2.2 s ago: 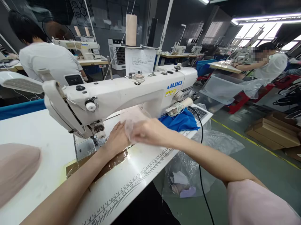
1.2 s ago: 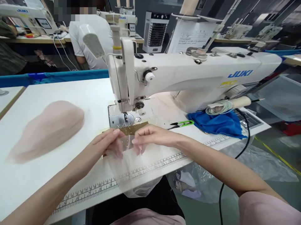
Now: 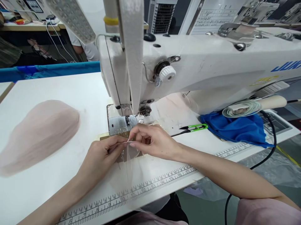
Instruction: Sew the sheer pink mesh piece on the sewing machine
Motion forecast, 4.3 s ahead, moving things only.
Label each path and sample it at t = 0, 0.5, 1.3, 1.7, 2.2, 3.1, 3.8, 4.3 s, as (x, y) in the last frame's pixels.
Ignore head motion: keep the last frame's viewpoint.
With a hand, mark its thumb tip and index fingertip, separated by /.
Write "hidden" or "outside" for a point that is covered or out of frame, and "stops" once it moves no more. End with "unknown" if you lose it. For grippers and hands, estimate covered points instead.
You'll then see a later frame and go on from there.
sheer pink mesh piece: (130, 164) (129, 164) (132, 165) (136, 154) (137, 146) (135, 145) stops
left hand: (126, 143)/(127, 144) (125, 144)/(123, 148) (127, 146)/(125, 152) (124, 145)/(130, 139) (127, 143)/(133, 136) (126, 138)/(133, 130) (126, 138)/(132, 129) (123, 142)/(127, 132)
right hand: (131, 144)/(131, 141) (131, 144)/(129, 144) (132, 142)/(133, 146) (133, 132)/(132, 136) (138, 124)/(138, 127) (137, 131)/(136, 129) (136, 130)/(135, 127) (139, 134)/(137, 134)

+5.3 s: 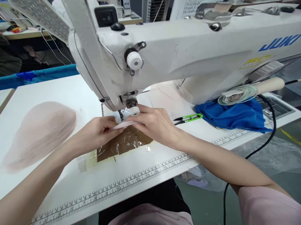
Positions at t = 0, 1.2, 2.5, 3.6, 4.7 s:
left hand: (124, 128)/(117, 139) (119, 140)/(127, 132) (120, 122)/(122, 125) (117, 130)/(125, 124) (116, 130)/(122, 124)
right hand: (130, 119)/(129, 121) (132, 129)/(130, 133) (125, 118)/(126, 119) (130, 122)/(127, 127) (129, 122)/(126, 124)

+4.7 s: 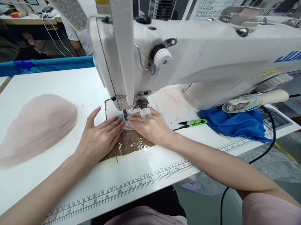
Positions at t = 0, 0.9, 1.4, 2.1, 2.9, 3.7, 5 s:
sheer pink mesh piece: (127, 120) (125, 120) (121, 133) (131, 137) (132, 135) (130, 129) (128, 120)
left hand: (121, 129)/(127, 124) (120, 127)/(126, 121) (120, 132)/(120, 125) (125, 135)/(129, 124) (127, 136)/(129, 123) (122, 144)/(127, 137) (130, 121)/(125, 122)
right hand: (134, 122)/(130, 124) (135, 119)/(131, 121) (139, 125)/(127, 129) (140, 123)/(131, 120) (138, 123)/(130, 120) (131, 153)/(136, 134) (130, 114)/(134, 116)

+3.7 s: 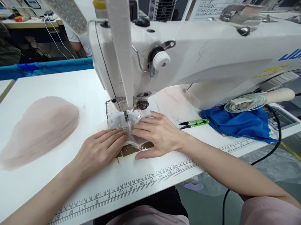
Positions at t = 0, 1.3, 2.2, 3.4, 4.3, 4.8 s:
sheer pink mesh piece: (130, 130) (128, 121) (130, 131) (129, 128) (128, 122) (127, 120)
left hand: (123, 145)/(128, 138) (130, 122)/(126, 123) (122, 139)/(133, 130) (122, 135)/(131, 128) (123, 135)/(130, 124) (123, 136)/(125, 126)
right hand: (132, 154)/(136, 135) (131, 115)/(135, 116) (137, 136)/(136, 140) (135, 130)/(132, 131) (138, 126)/(132, 125) (138, 125)/(131, 125)

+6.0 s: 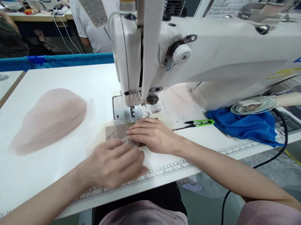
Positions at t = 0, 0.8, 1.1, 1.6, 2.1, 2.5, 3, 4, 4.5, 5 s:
sheer pink mesh piece: (118, 134) (128, 139) (136, 143) (139, 152) (136, 151) (134, 149) (135, 151) (143, 136) (142, 133) (142, 132)
left hand: (144, 163)/(141, 159) (127, 124)/(126, 132) (136, 132)/(132, 129) (134, 137)/(128, 132) (132, 135)/(137, 137) (130, 133)/(132, 132) (132, 134)/(130, 138) (133, 138)/(142, 133) (134, 135)/(142, 123) (135, 134)/(140, 120)
right hand: (138, 135)/(128, 139) (136, 132)/(131, 120) (132, 137)/(134, 136) (136, 131)/(136, 135) (137, 133)/(135, 135) (137, 134)/(134, 132) (138, 133)/(135, 135) (146, 119)/(140, 122) (145, 120)/(137, 116) (145, 118)/(137, 114)

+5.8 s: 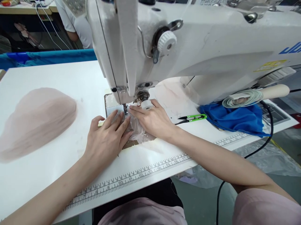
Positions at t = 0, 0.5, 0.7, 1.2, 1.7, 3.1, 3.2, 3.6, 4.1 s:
sheer pink mesh piece: (135, 128) (133, 126) (134, 120) (134, 118) (131, 121) (129, 120) (129, 121) (129, 121) (128, 118)
left hand: (129, 129)/(130, 116) (126, 131)/(130, 126) (124, 121)/(127, 122) (125, 116)/(129, 118) (128, 120)/(129, 128) (124, 127)/(129, 119) (124, 130)/(130, 121) (123, 130)/(129, 123) (123, 127)/(127, 119)
right hand: (139, 113)/(130, 109) (145, 127)/(142, 132) (146, 119)/(138, 122) (134, 113)/(133, 114) (132, 118)/(135, 120) (136, 118)/(130, 117) stops

